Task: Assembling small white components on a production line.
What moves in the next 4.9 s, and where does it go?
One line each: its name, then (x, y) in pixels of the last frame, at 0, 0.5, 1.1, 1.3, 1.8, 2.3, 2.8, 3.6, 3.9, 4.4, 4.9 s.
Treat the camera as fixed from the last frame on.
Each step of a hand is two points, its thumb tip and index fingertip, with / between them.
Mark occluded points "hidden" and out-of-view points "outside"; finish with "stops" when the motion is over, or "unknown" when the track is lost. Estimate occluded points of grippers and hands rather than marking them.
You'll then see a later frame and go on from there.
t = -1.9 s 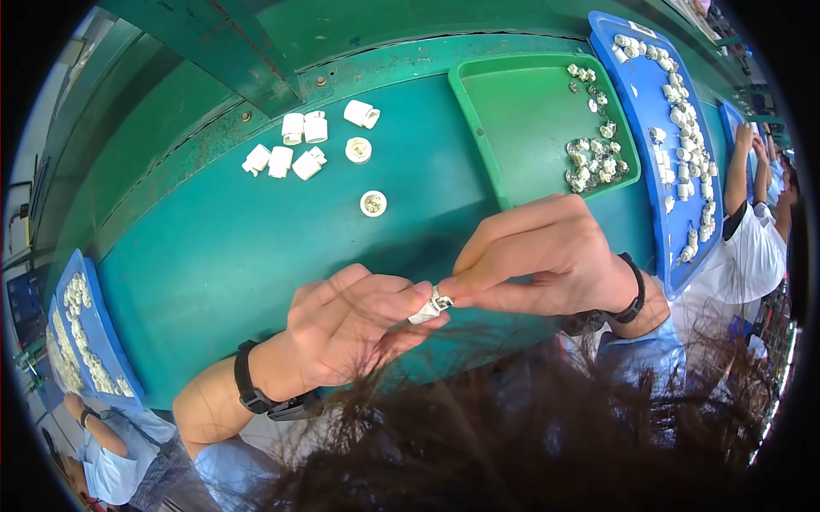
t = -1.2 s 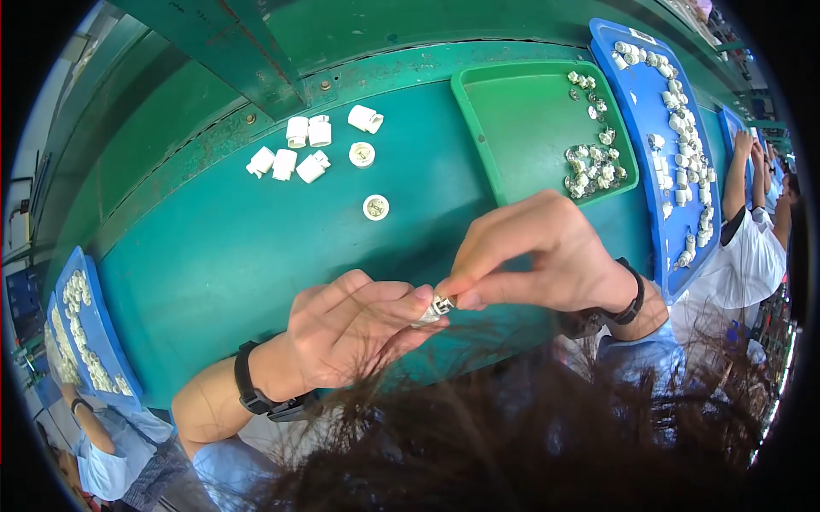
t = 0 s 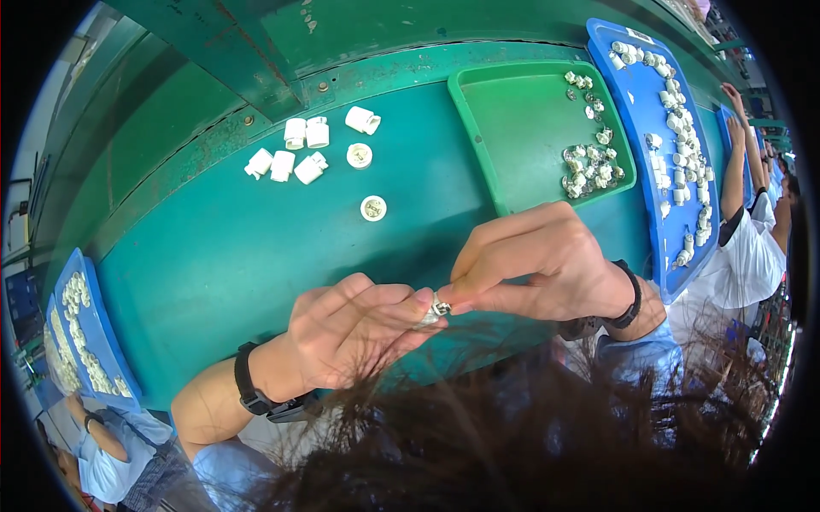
white cylindrical socket housing: (428, 315) (426, 313) (418, 318) (417, 317) (411, 305) (414, 310) (418, 310) (421, 317) (422, 320) stops
left hand: (407, 344)/(415, 282) (406, 344)/(429, 298) (413, 328)/(407, 307) (415, 324)/(409, 301) (422, 319)/(413, 285) (427, 322)/(418, 284) (420, 313)/(418, 285) (409, 326)/(410, 298) (408, 327)/(412, 305) (414, 333)/(415, 316) (413, 331)/(412, 317)
right hand: (461, 312)/(455, 299) (453, 307)/(457, 299) (451, 317)/(445, 299) (451, 315)/(446, 297) (452, 308)/(447, 284) (457, 311)/(443, 289) (457, 310)/(442, 288) (457, 314)/(451, 296) (457, 317)/(453, 302) (459, 313)/(458, 301) (458, 313)/(460, 302)

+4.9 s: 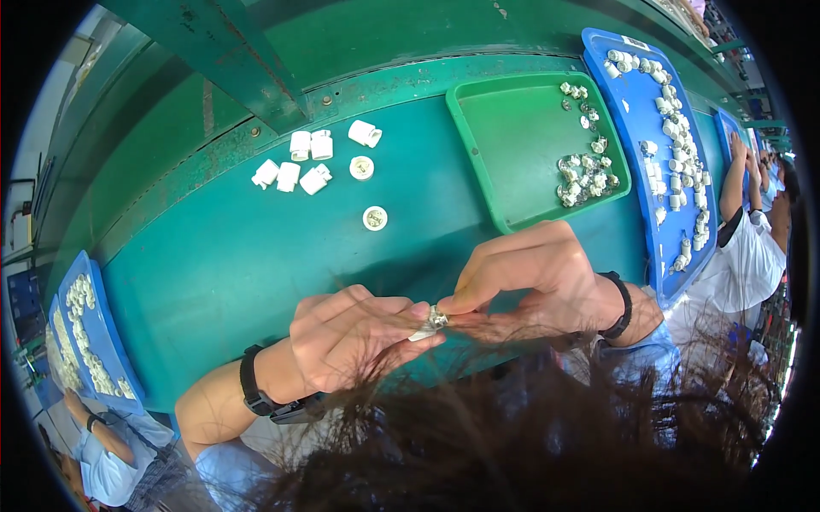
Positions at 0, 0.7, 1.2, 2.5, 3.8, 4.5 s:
white cylindrical socket housing: (424, 330) (424, 333) (424, 333) (420, 333) (427, 310) (416, 294)
white and metal contact insert: (438, 319) (440, 324) (440, 325) (436, 324) (452, 285) (441, 294)
left hand: (413, 337)/(412, 323) (412, 339)/(413, 325) (417, 339)/(416, 324) (415, 341)/(412, 325) (431, 321)/(434, 285) (431, 319)/(415, 275)
right hand: (456, 319)/(457, 308) (456, 326)/(458, 314) (459, 328)/(459, 314) (457, 332)/(447, 313) (469, 290)/(463, 272) (455, 291)/(448, 280)

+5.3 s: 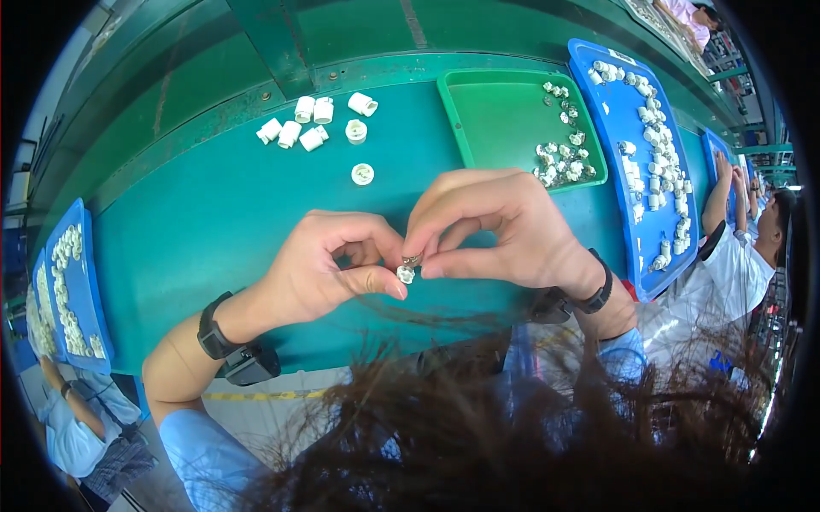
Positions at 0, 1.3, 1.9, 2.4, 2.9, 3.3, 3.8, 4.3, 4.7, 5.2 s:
white and metal contact insert: (406, 271) (423, 244) (409, 250) (410, 248) (408, 254) (408, 254) (407, 249) (405, 255) (403, 257) (404, 251)
left hand: (406, 292)/(395, 269) (397, 274)/(383, 235) (404, 271)/(384, 250) (403, 273)/(390, 246) (404, 273)/(388, 249) (406, 275)/(388, 254) (406, 272)/(384, 253) (406, 277)/(384, 255) (405, 274)/(379, 258) (415, 284)/(389, 266)
right hand: (427, 272)/(411, 250) (442, 246)/(422, 232) (432, 251)/(411, 238) (426, 244)/(415, 234) (425, 250)/(416, 239) (428, 253)/(418, 244) (426, 253)/(413, 239) (425, 261)/(417, 251) (420, 260)/(412, 250) (421, 255)/(407, 237)

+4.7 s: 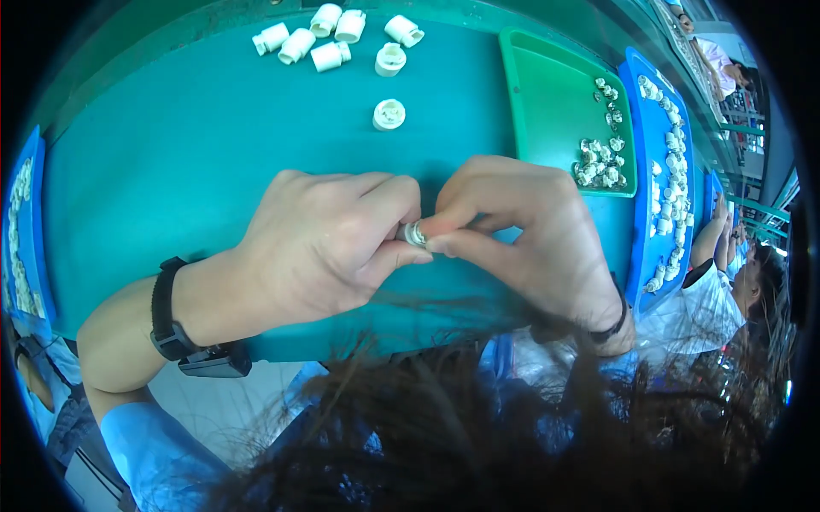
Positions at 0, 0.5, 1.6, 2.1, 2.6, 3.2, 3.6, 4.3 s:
white cylindrical socket housing: (411, 233) (422, 241) (408, 230) (424, 229) (417, 241) (418, 228) (392, 238) hidden
white and metal contact insert: (420, 233) (430, 227) (410, 213) (421, 213) (418, 230) (416, 217) (396, 231) hidden
left hand: (417, 254)/(390, 228) (435, 272)/(403, 242) (422, 210)/(435, 239) (444, 222)/(437, 255) (452, 242)/(438, 265) (437, 232)/(433, 259) (404, 243)/(417, 254) (414, 240)/(414, 226)
right hand: (441, 240)/(436, 226) (455, 237)/(439, 210) (427, 251)/(440, 215) (428, 242)/(445, 206) (431, 260)/(451, 240) (424, 247)/(443, 211) (414, 259)/(444, 243) (412, 278)/(410, 231)

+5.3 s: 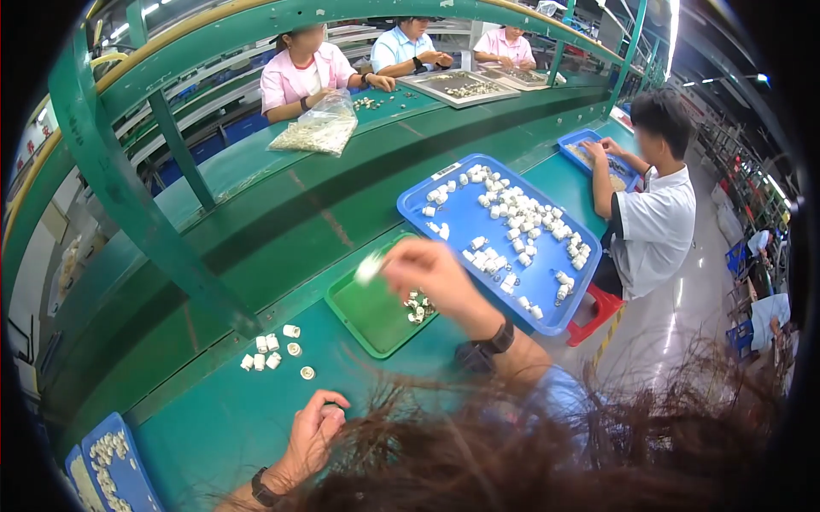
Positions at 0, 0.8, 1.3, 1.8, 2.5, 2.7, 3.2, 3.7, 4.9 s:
white cylindrical socket housing: (307, 372) (307, 372) (308, 378) (311, 379) (323, 389) stops
white and metal contact insert: hidden hidden hidden hidden hidden (413, 293) (364, 349) (330, 393) (327, 392)
left hand: (340, 411)/(343, 409) (313, 389)/(296, 371) (312, 390)/(303, 375) (315, 393)/(305, 376) (329, 404)/(319, 383) (330, 402)/(319, 383) (334, 401)/(307, 371) (338, 401)/(319, 386) (330, 404)/(321, 389)
right hand: (391, 272)/(387, 274) (401, 262)/(407, 276) (415, 276)/(413, 295) (401, 328)/(398, 337) (420, 308)/(420, 298) (417, 302)/(418, 293) (358, 339)/(350, 332) (333, 386)/(327, 376) (343, 390)/(335, 383)

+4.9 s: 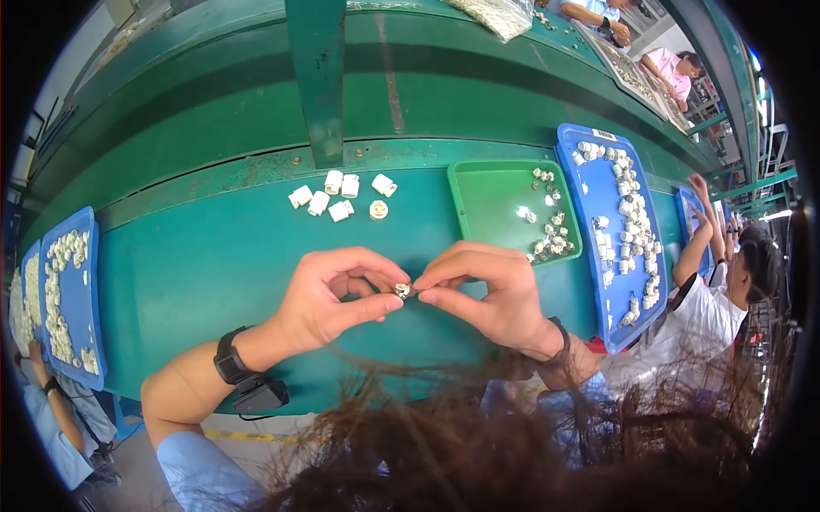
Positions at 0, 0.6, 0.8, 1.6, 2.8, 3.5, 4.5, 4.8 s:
left hand: (396, 308)/(394, 282) (398, 316)/(391, 289) (397, 314)/(392, 286) (391, 297)/(392, 274) (394, 307)/(379, 274) (391, 301)/(391, 275) (398, 295)/(389, 290) (399, 290)/(391, 286)
right hand: (426, 300)/(424, 287) (418, 295)/(417, 284) (418, 294)/(416, 284) (420, 283)/(413, 276) (416, 304)/(418, 296) (424, 288)/(426, 279) (432, 297)/(417, 275) (431, 297)/(418, 276)

